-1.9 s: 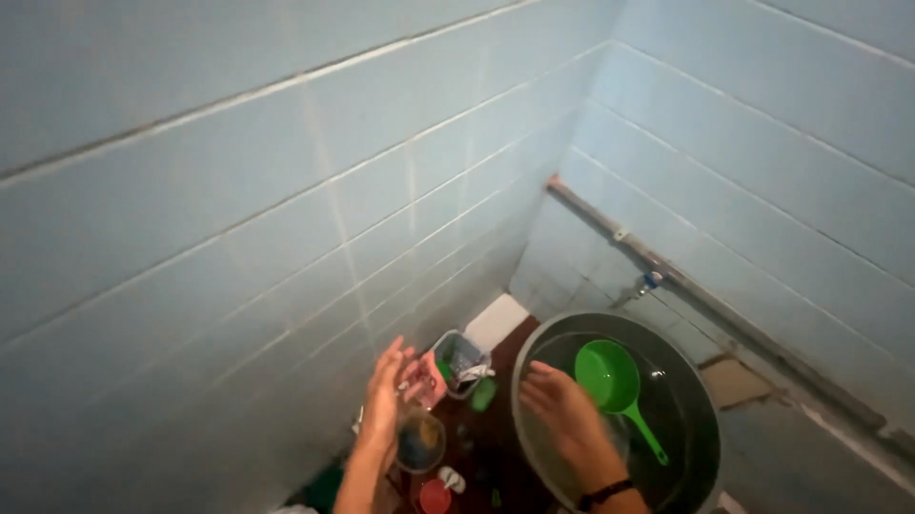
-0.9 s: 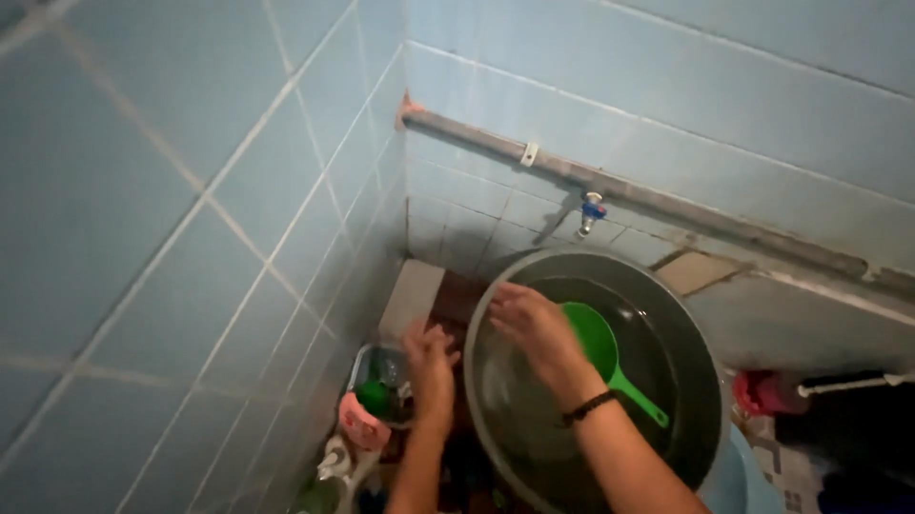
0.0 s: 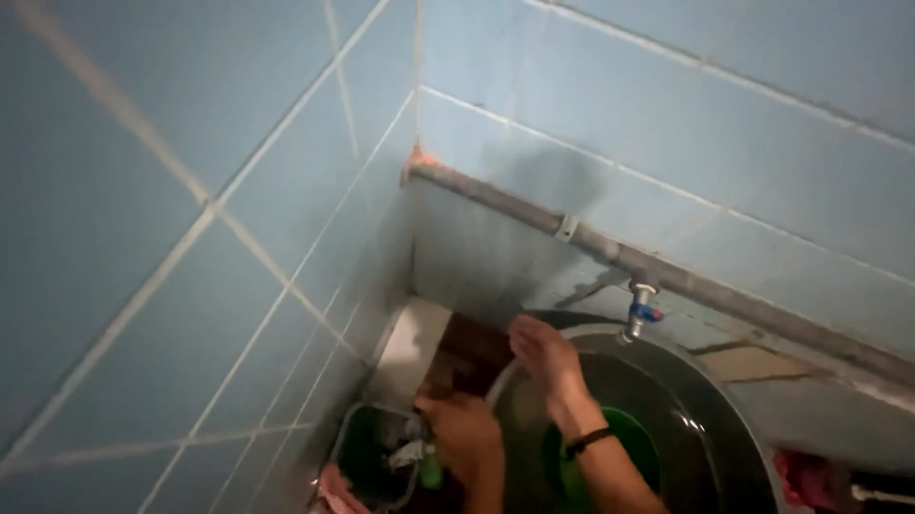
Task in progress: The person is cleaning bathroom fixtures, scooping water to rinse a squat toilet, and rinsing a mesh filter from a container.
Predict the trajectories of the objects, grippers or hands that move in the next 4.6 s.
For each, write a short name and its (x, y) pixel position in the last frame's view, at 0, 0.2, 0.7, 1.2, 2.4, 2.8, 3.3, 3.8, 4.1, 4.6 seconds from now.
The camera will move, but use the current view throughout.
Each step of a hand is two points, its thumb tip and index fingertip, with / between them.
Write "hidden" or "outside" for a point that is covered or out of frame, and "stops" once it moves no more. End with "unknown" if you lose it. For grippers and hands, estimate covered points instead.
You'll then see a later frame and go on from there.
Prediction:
left hand: (457, 393)/(427, 396) (460, 393)/(428, 392) (466, 389)/(422, 358) (471, 383)/(427, 351) (476, 354)/(457, 337) (475, 370)/(448, 347) (417, 359)/(417, 360) (420, 374)/(417, 367) (422, 381)/(422, 379) (419, 384)/(420, 379)
right hand: (536, 326)/(521, 316) (538, 319)/(519, 311) (520, 318)/(509, 303) (518, 308)/(510, 296) (501, 309)/(493, 274) (524, 309)/(506, 273) (520, 321)/(503, 284) (515, 316)/(502, 295) (512, 304)/(501, 294) (512, 310)/(503, 302)

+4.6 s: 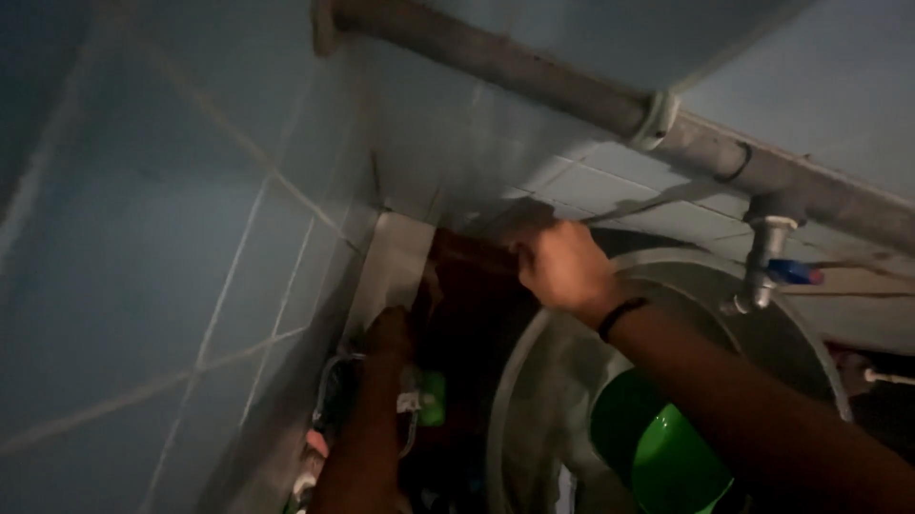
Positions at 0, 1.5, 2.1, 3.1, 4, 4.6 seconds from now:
small dark round disc: hidden hidden hidden (433, 276) outside outside
left hand: (402, 326)/(403, 319) (411, 321)/(404, 326) (410, 317)/(406, 322) (427, 296)/(413, 283) outside outside
right hand: (525, 256)/(510, 243) (515, 253)/(517, 248) (526, 251)/(515, 228) (515, 253)/(515, 232) outside/(553, 504) outside

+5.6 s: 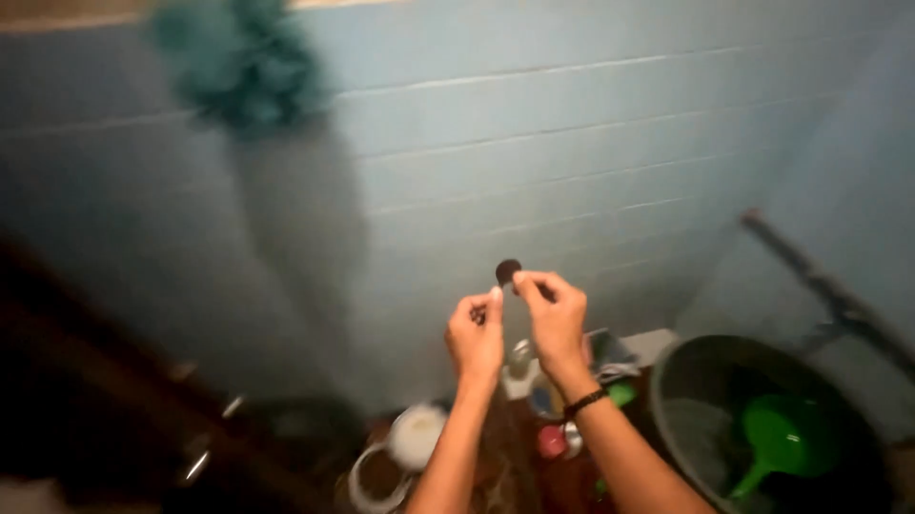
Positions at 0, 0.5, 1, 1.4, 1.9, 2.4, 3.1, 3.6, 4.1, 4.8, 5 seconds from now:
small dark round disc: (508, 271) (321, 347) (54, 443) outside outside outside outside outside (92, 336) (423, 504) outside
left hand: (496, 293)/(493, 304) (325, 370)/(328, 367) (71, 467)/(73, 458) outside outside outside outside outside (104, 337)/(118, 347) (399, 499)/(410, 510) outside
right hand: (519, 279)/(517, 278) (336, 345)/(338, 342) (50, 433)/(54, 431) outside outside outside outside outside (52, 332)/(68, 338) outside outside

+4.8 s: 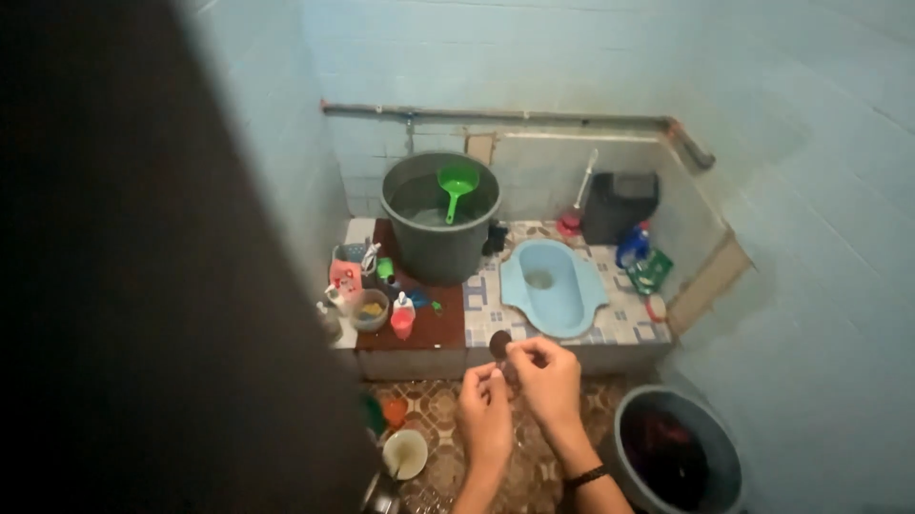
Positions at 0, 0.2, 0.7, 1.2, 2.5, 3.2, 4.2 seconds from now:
small dark round disc: (500, 344) (495, 299) (432, 266) hidden hidden hidden hidden
left hand: (498, 371)/(500, 369) (499, 319)/(498, 319) (440, 279)/(442, 281) (417, 303)/(420, 309) (405, 273)/(413, 281) (448, 256)/(455, 254) (554, 273)/(557, 284)
right hand: (513, 344)/(512, 348) (507, 295)/(507, 298) (446, 268)/(445, 268) (415, 292)/(417, 293) (423, 232)/(421, 233) (451, 253)/(453, 256) (570, 252)/(572, 247)

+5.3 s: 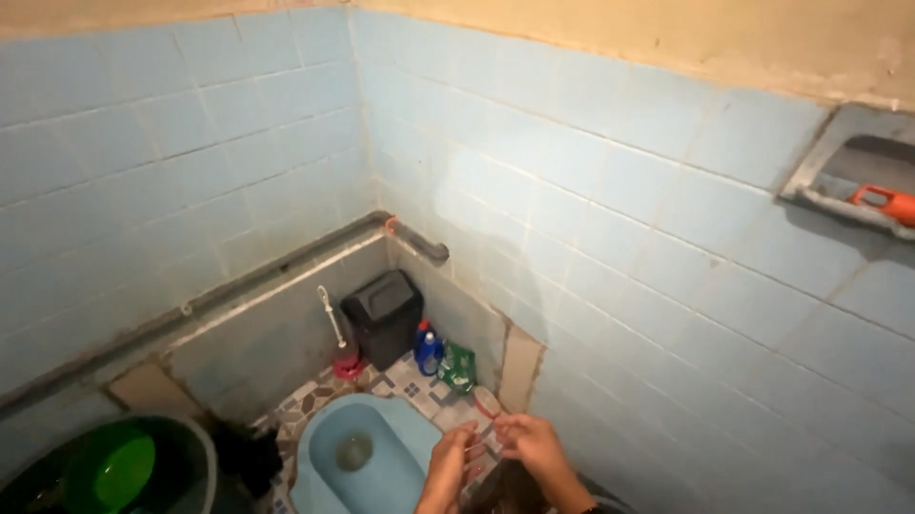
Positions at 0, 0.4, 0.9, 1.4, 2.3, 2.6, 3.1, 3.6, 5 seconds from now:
left hand: (466, 429)/(475, 424) (438, 382)/(451, 381) (426, 365)/(435, 377) (421, 335)/(423, 345) (413, 314)/(414, 316) (411, 281)/(410, 284) (403, 242)/(403, 244) (393, 217)/(391, 219) (400, 227)/(403, 223)
right hand: (507, 429)/(497, 422) (480, 375)/(473, 377) (475, 355)/(466, 356) (475, 312)/(466, 316) (471, 289)/(465, 290) (465, 267)/(460, 264) (455, 205)/(447, 198) (441, 222)/(440, 216) (431, 213)/(425, 207)

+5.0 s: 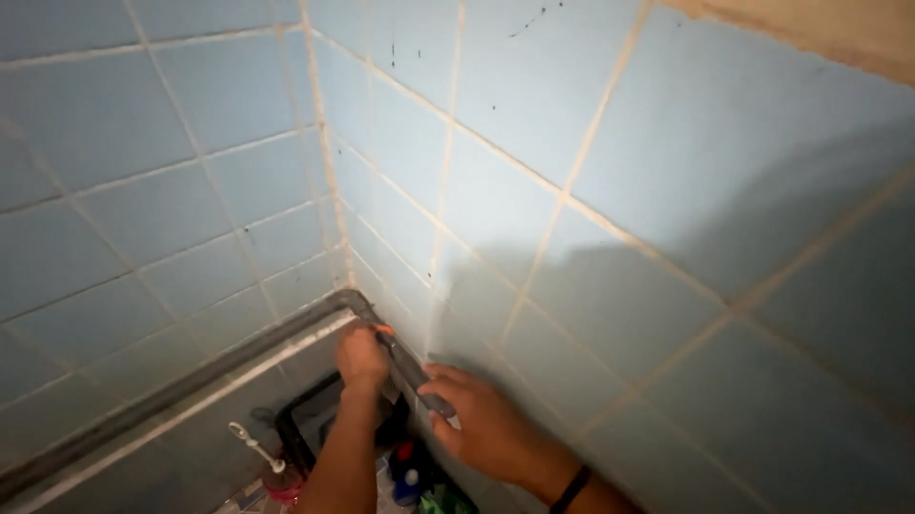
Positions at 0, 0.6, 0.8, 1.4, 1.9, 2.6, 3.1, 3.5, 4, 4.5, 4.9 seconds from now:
mesh net with orange ring: (385, 334) (384, 347) (374, 365) (433, 427) outside hidden hidden hidden hidden hidden hidden
left hand: (375, 343)/(381, 333) (373, 338)/(377, 339) (351, 352)/(351, 348) (392, 408)/(397, 399) outside unknown
right hand: (436, 419)/(425, 394) (441, 430)/(430, 409) (445, 432)/(433, 408) (443, 443)/(437, 427) outside unknown

